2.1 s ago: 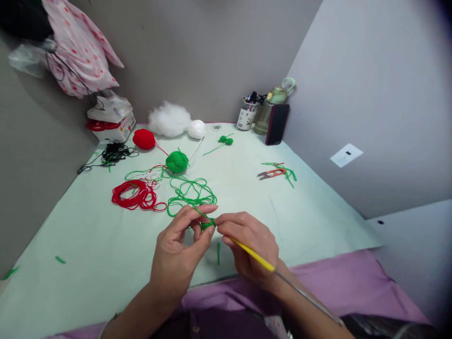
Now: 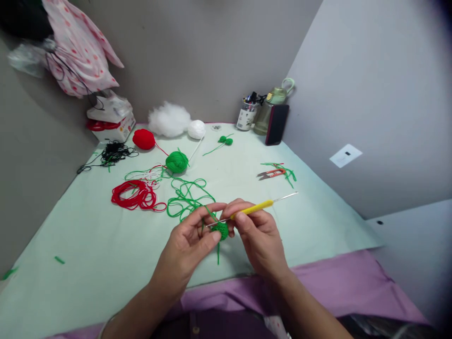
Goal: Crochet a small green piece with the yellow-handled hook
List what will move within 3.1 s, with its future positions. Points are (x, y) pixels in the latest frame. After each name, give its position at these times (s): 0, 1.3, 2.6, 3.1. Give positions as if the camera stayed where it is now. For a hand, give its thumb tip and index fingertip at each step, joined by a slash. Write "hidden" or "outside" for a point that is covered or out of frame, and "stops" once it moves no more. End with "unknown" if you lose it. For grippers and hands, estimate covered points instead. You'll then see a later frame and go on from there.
yellow-handled crochet hook: (257, 207) (261, 202) (268, 216) (264, 213)
left hand: (225, 230)/(227, 207) (215, 224)/(218, 210) (214, 220)/(214, 204) (218, 223)/(215, 197)
right hand: (236, 213)/(224, 218) (245, 205)/(233, 217) (238, 215)/(225, 217) (238, 215)/(225, 218)

